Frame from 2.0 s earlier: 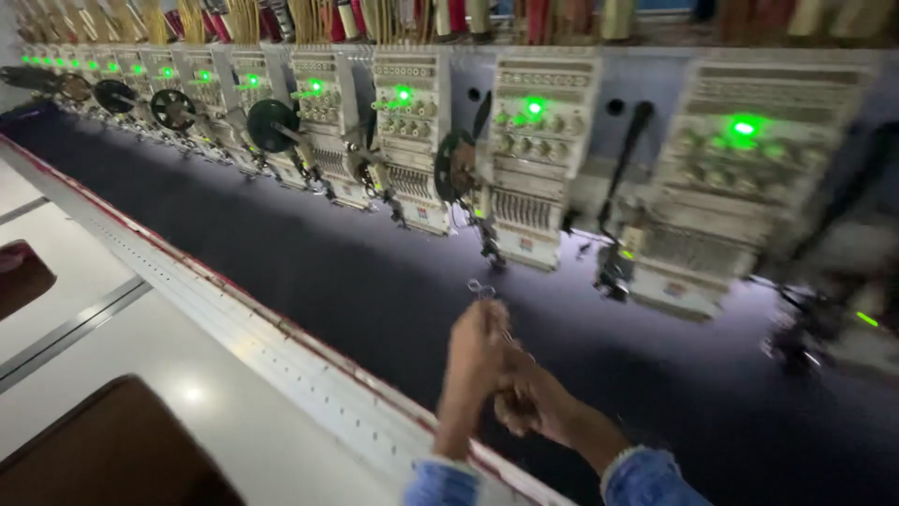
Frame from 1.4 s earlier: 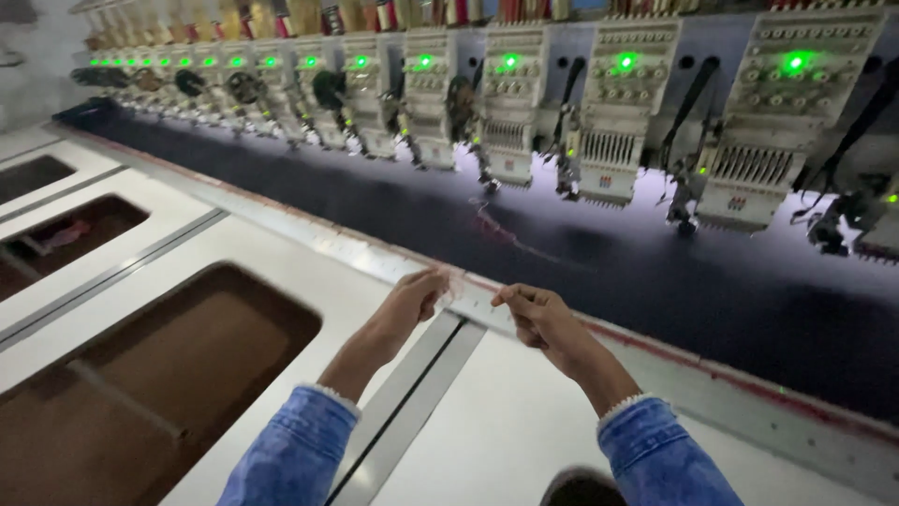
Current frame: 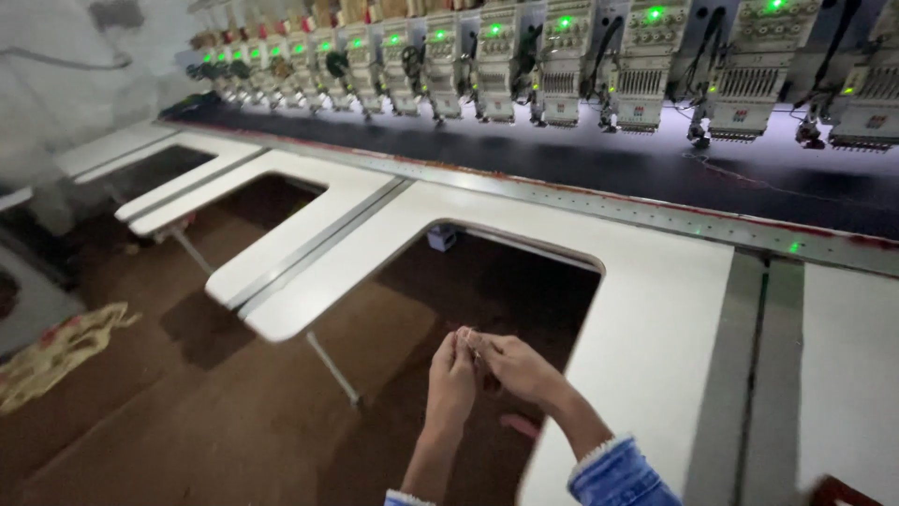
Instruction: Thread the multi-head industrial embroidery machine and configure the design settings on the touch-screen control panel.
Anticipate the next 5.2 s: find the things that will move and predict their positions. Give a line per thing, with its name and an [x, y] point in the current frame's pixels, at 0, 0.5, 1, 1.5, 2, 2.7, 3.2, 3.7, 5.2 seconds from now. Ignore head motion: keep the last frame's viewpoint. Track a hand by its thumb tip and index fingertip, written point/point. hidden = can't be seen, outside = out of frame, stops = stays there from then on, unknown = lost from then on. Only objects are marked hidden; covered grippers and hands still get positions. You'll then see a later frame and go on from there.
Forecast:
tangled wad of pink and white thread: [461, 335] [485, 280] [520, 261] [545, 221] hidden hidden hidden hidden [716, 331]
loose looped strand of white thread: [723, 170] [723, 170] [723, 170] [723, 170] [723, 170] [723, 170] [723, 170] [723, 170] [727, 239]
left hand: [463, 334]/[475, 354] [490, 273]/[497, 287] [539, 258]/[527, 266] [550, 217]/[550, 223] [556, 195]/[559, 200] [557, 207]/[555, 204] [569, 234]/[564, 246] [568, 244]/[564, 245] [712, 303]/[718, 309]
right hand: [469, 337]/[460, 360] [501, 279]/[487, 282] [536, 263]/[536, 260] [556, 264]/[564, 247] [567, 262]/[588, 237] [566, 257]/[589, 254] [578, 267]/[594, 248] [575, 270]/[589, 252] [745, 346]/[743, 351]

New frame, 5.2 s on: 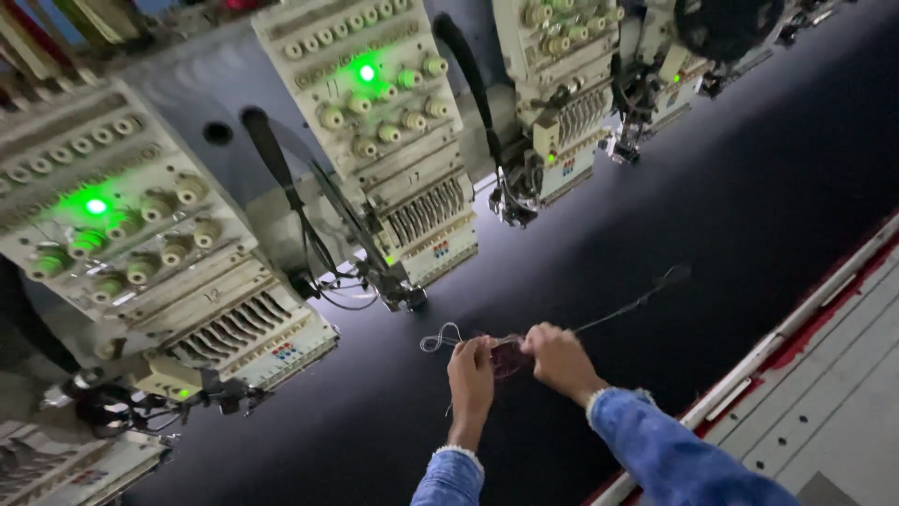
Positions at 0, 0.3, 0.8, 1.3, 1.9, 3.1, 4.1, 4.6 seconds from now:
tangled wad of pink and white thread: [506, 357] [541, 351] [584, 306] [867, 426] outside [868, 303] [583, 184] [551, 168]
left hand: [485, 342]/[490, 339] [529, 331]/[530, 346] [591, 292]/[592, 316] [880, 408]/[861, 434] outside [833, 271]/[846, 312] [594, 174]/[593, 184] [558, 156]/[555, 164]
right hand: [529, 345]/[532, 350] [562, 307]/[551, 308] [577, 364]/[563, 358] outside outside [898, 318]/[865, 296] [602, 174]/[597, 177] [550, 130]/[556, 129]

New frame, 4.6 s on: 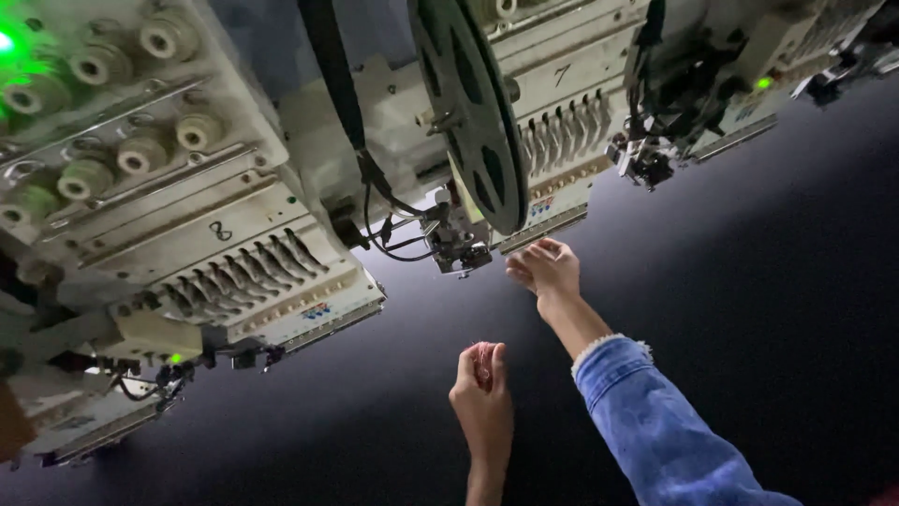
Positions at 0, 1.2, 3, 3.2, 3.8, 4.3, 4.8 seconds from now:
tangled wad of pink and white thread: [483, 365] [597, 417] hidden hidden [539, 315] [528, 350] [553, 407]
left hand: [500, 349]/[497, 352] [595, 421]/[601, 433] unknown
right hand: [519, 251]/[536, 242] [545, 283]/[535, 290] [526, 262]/[520, 260] [534, 259]/[523, 256] [544, 293]/[534, 297] [575, 485]/[587, 482] [517, 241]/[516, 247]

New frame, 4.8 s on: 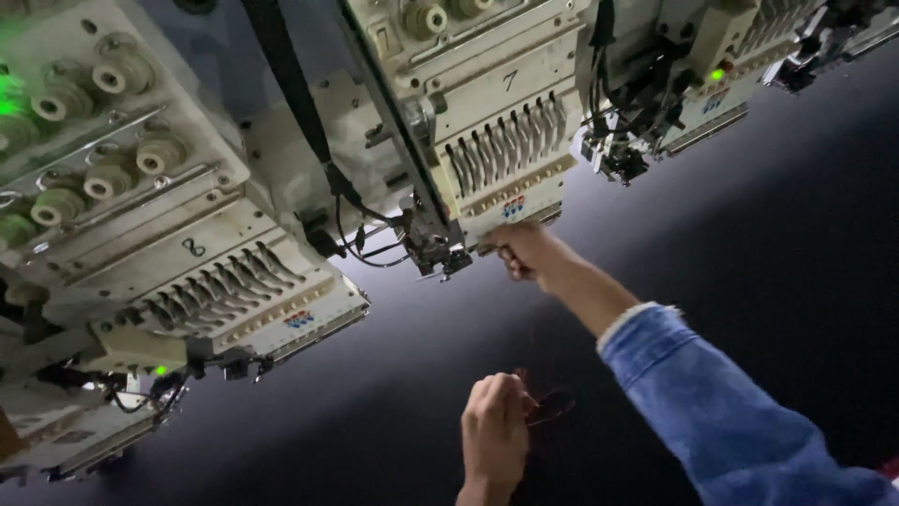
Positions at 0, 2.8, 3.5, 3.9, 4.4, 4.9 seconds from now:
tangled wad of pink and white thread: [528, 401] [550, 434] [536, 428] [516, 374] [542, 350] [551, 412]
left hand: [516, 388]/[521, 403] [557, 459]/[565, 458] [590, 505]/outside [499, 290]/[500, 298] [522, 324]/[521, 321] [602, 480]/[597, 482]
right hand: [490, 240]/[489, 246] [538, 303]/[530, 314] [515, 259]/[523, 269] [554, 361]/[551, 357] [529, 250]/[525, 252] [523, 269]/[511, 265]

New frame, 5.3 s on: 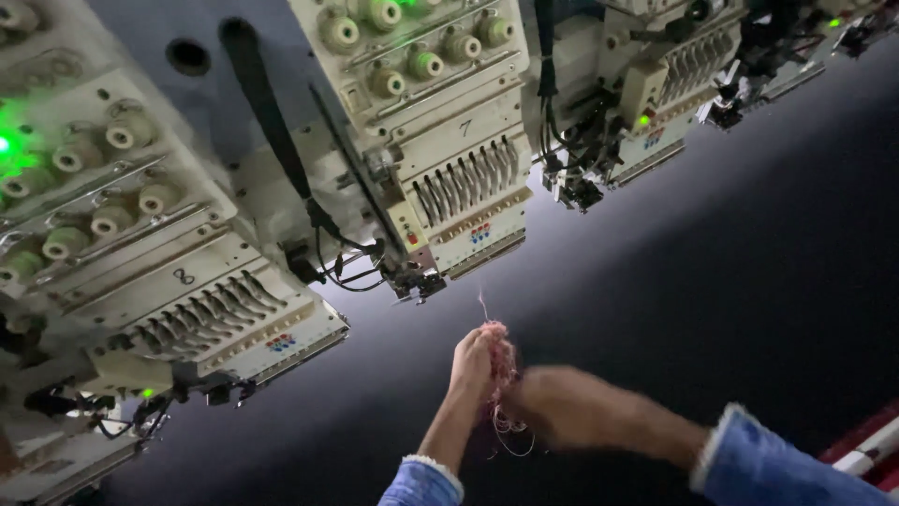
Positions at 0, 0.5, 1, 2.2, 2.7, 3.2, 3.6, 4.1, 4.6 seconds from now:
tangled wad of pink and white thread: [500, 365] [511, 431] [499, 435] [472, 445] [455, 461] outside outside hidden hidden
left hand: [488, 336]/[501, 335] [554, 466]/[559, 478] [500, 469]/[502, 477] [489, 469]/[489, 480] [479, 505]/[485, 495] outside outside unknown
right hand: [522, 421]/[515, 420] [480, 298]/[485, 304] [462, 268]/[460, 280] [440, 331]/[438, 305] [423, 349]/[425, 306] [388, 413]/[387, 385] outside unknown

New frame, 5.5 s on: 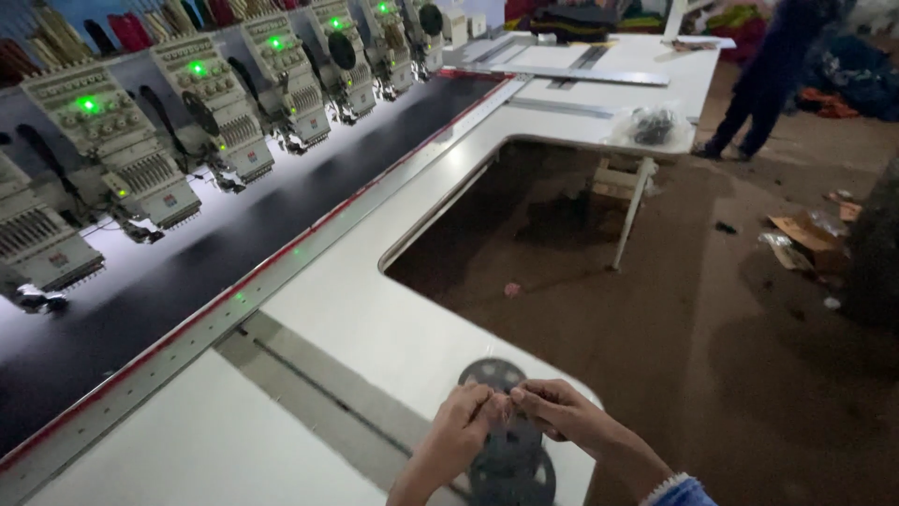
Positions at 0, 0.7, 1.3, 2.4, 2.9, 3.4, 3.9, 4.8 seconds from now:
tangled wad of pink and white thread: [503, 408] [496, 259] [444, 233] hidden [252, 194] stops
left hand: [501, 393]/[494, 420] [472, 253]/[487, 257] [449, 204]/[460, 215] [286, 180]/[292, 185] [251, 193]/[252, 195] stops
right hand: [511, 390]/[512, 414] [512, 251]/[522, 262] [458, 186]/[467, 198] [295, 171]/[298, 180] [246, 181]/[253, 179] [245, 184]/[252, 179] [246, 176]/[249, 174] [251, 184]/[252, 185]

